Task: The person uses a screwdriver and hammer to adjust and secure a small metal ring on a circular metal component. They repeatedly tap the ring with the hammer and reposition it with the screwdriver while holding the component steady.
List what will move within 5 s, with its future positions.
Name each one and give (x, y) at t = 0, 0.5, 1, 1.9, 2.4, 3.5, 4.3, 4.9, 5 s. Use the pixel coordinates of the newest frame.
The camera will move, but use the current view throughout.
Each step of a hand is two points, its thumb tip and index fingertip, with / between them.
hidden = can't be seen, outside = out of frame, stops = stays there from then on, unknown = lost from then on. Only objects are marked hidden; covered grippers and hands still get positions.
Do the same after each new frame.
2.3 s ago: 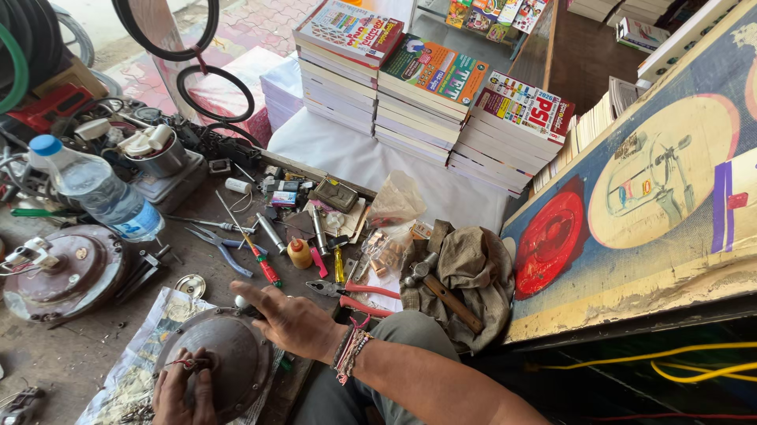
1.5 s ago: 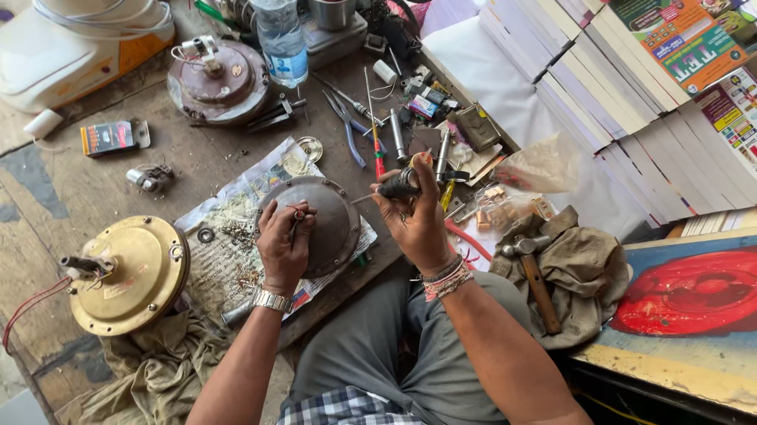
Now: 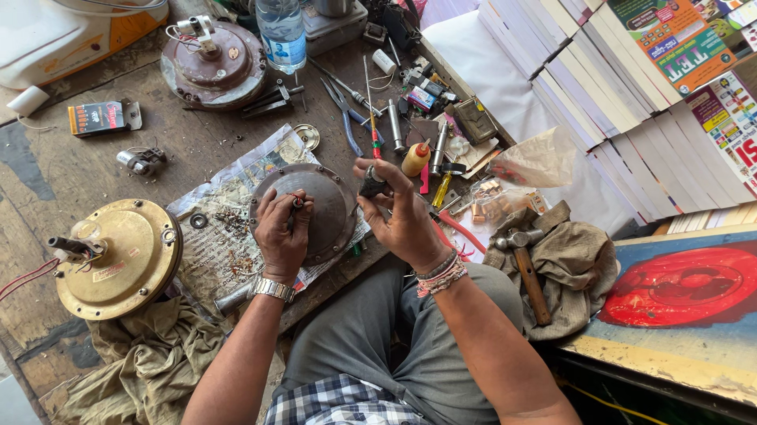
black-handled screwdriver: (373, 185) (379, 187) (376, 193) (382, 197) (402, 193) (383, 186) (388, 183) (412, 172) (408, 173)
left hand: (309, 202)/(303, 198) (309, 202)/(303, 198) (310, 202)/(304, 199) (309, 204)/(306, 200) (324, 221)/(264, 196) (333, 223)/(297, 170) (330, 226)/(271, 174) (310, 202)/(310, 189) (314, 203)/(313, 195)
right hand: (359, 202)/(380, 163) (354, 203)/(388, 167) (361, 205)/(377, 169) (359, 210)/(370, 169) (373, 200)/(404, 156) (368, 199)/(390, 155) (370, 188)/(411, 148) (389, 183)/(433, 145) (386, 186)/(427, 148)

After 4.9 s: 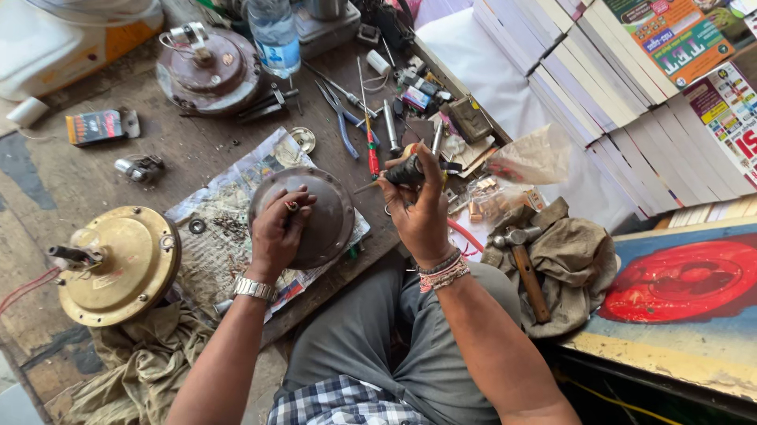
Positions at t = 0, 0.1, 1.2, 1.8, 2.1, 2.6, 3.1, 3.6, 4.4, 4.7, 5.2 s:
dark brown round fan motor: (303, 216) (304, 214) (301, 215) (299, 217) (302, 216) (299, 219) (295, 219) (295, 220) (292, 210) (286, 212) (287, 217)
black-handled screwdriver: (400, 174) (396, 175) (354, 176) (404, 175) (359, 178) (359, 192) stops
wooden-handled ball-peen hammer: (528, 269) (528, 269) (528, 269) (528, 269) (528, 269) (527, 261) (527, 253) (383, 285) (337, 313) (341, 291) (338, 310)
left hand: (306, 206)/(306, 194) (310, 206)/(309, 199) (311, 205)/(306, 198) (306, 207)/(301, 196) (304, 202)/(290, 184) (307, 179)/(314, 195) (318, 186)/(318, 195) (325, 155)/(318, 182) (320, 160)/(308, 184) (288, 159)/(293, 181) (299, 169)/(305, 195)
right hand: (381, 184)/(421, 146) (379, 188)/(416, 149) (345, 191)/(354, 150) (387, 179)/(417, 162) (374, 207)/(370, 195) (473, 215)/(486, 204) (524, 267)/(539, 250) (402, 301)/(380, 286) (357, 312)/(347, 301) (361, 295)/(353, 286) (360, 318)/(344, 304)

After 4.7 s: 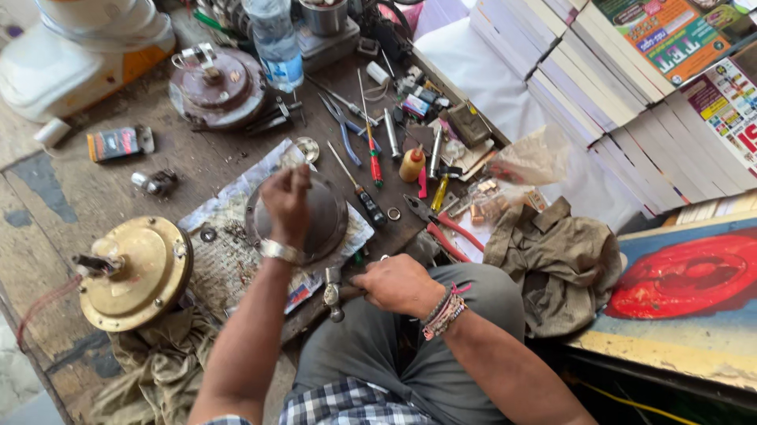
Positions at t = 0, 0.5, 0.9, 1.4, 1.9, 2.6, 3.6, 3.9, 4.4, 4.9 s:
dark brown round fan motor: (298, 216) (299, 221) (302, 225) (300, 215) (297, 223) (300, 233) (316, 231) (309, 233) (312, 237) (323, 242)
wooden-handled ball-peen hammer: (351, 290) (348, 309) (338, 320) (341, 292) (350, 291) (353, 299) (445, 223) (427, 246) (526, 246) (553, 266)
left hand: (299, 165)/(304, 187) (310, 175)/(316, 200) (313, 174)/(317, 201) (304, 176)/(311, 192) (294, 180)/(303, 197) (286, 179)/(310, 219) (301, 187)/(320, 209) (295, 187)/(316, 211) (295, 195)/(313, 214) (300, 201)/(318, 219)
right hand: (371, 295)/(364, 287) (370, 317)/(355, 304) (362, 315)/(350, 307) (361, 301)/(357, 288) (370, 298)/(363, 286) (372, 303)/(364, 291) (446, 239)/(448, 223) (436, 260)/(433, 239) (523, 255)/(533, 239) (381, 253)/(376, 228)

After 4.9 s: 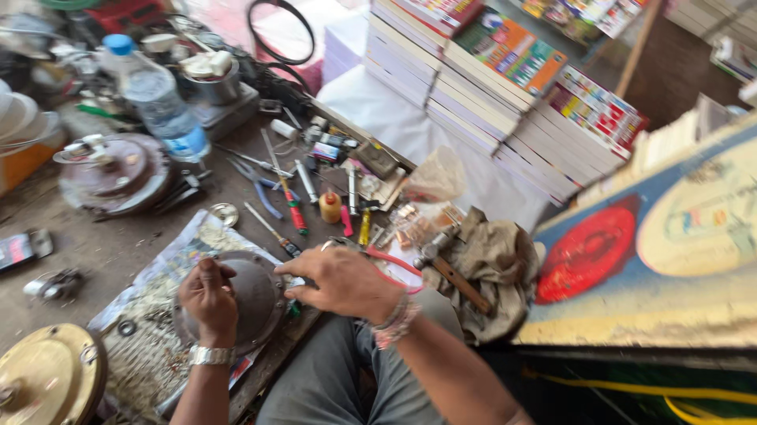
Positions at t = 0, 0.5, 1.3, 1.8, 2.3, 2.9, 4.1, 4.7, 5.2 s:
dark brown round fan motor: (233, 301) (226, 298) (253, 319) (230, 289) (219, 274) (215, 276) (213, 269) (204, 302) (215, 286)
wooden-handled ball-peen hammer: (452, 274) (452, 274) (452, 274) (452, 274) (431, 247) (431, 264) (270, 287) (248, 300) (389, 251)
left hand: (203, 263)/(231, 276) (202, 263)/(224, 275) (248, 292)/(246, 315) (229, 260)/(234, 281) (233, 257)/(173, 243) (236, 261)/(189, 232) (209, 262)/(245, 240) (203, 279)/(229, 252) (193, 272)/(223, 251)
right hand: (291, 299)/(283, 274) (275, 308)/(276, 289) (276, 263)/(275, 267) (364, 254)/(373, 236) (432, 265)/(445, 241) (437, 275)/(456, 267) (305, 315)/(298, 309) (281, 304)/(282, 308) (391, 272)/(399, 249)

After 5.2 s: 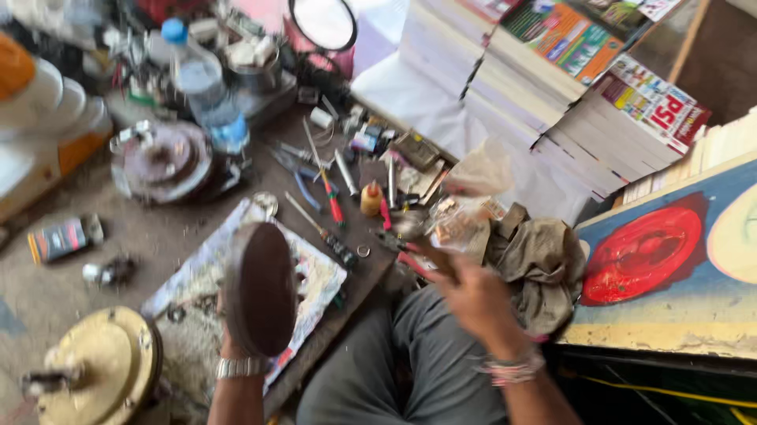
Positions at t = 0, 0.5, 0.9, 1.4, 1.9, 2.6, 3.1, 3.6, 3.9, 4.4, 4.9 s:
dark brown round fan motor: (261, 288) (318, 286) (339, 304) (328, 328) (348, 340) (335, 322) (344, 313) (285, 287) (275, 273) stops
wooden-handled ball-peen hammer: (433, 254) (522, 299) (522, 299) (522, 299) (522, 299) (522, 299) (522, 299) (522, 299) (485, 263) (451, 265) (422, 269)
left hand: (242, 275)/(267, 255) (292, 254)/(295, 233) (292, 260)/(313, 285) (296, 276)/(314, 303) (262, 262)/(322, 303) (217, 239)/(300, 277) (226, 229)/(301, 262) (148, 210)/(225, 233) (116, 204)/(198, 224) (122, 202)/(204, 224) (115, 217)/(200, 234)
right hand: (432, 274)/(438, 251) (411, 270)/(373, 255) (352, 288)/(328, 267) (325, 308)/(305, 291) (335, 302)/(317, 282) (331, 316)/(314, 295) (308, 327)/(292, 306) (448, 265)/(441, 255) (483, 277)/(500, 261) (451, 265)/(438, 263) (401, 270)/(395, 260)

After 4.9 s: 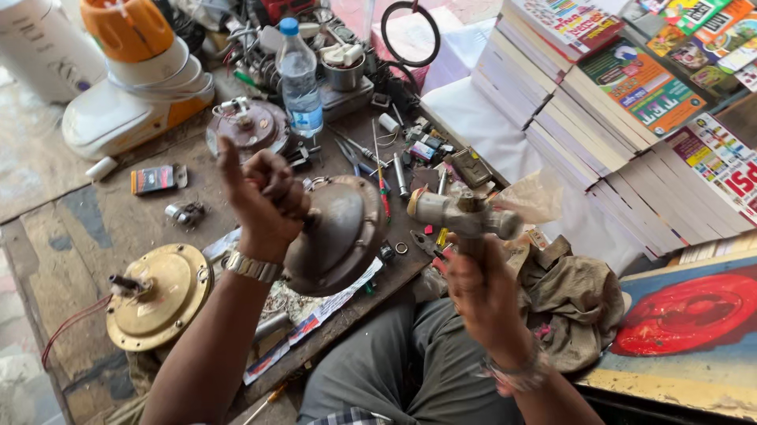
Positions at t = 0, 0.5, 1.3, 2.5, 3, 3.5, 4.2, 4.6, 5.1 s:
dark brown round fan motor: (332, 235) (324, 236) (368, 287) (341, 236) (331, 232) (329, 247) (378, 286) (376, 297) (337, 259)
wooden-handled ball-peen hammer: (471, 242) (534, 287) (574, 330) (529, 267) (447, 312) (531, 290) (560, 329) (560, 329) (520, 280)
left hand: (218, 149)/(276, 183) (232, 146)/(281, 179) (293, 133)/(342, 209) (275, 115)/(290, 160) (234, 115)/(266, 162) (241, 137)/(267, 180) (279, 149)/(327, 205) (339, 191)/(357, 223) (289, 168)/(307, 210)
right hand: (443, 260)/(438, 252) (529, 296)/(540, 279) (373, 290)/(367, 256) (506, 281)/(512, 274) (414, 310)/(415, 286) (518, 298)/(535, 282) (390, 318)/(409, 218) (368, 322)/(372, 255) (505, 280)/(524, 262)

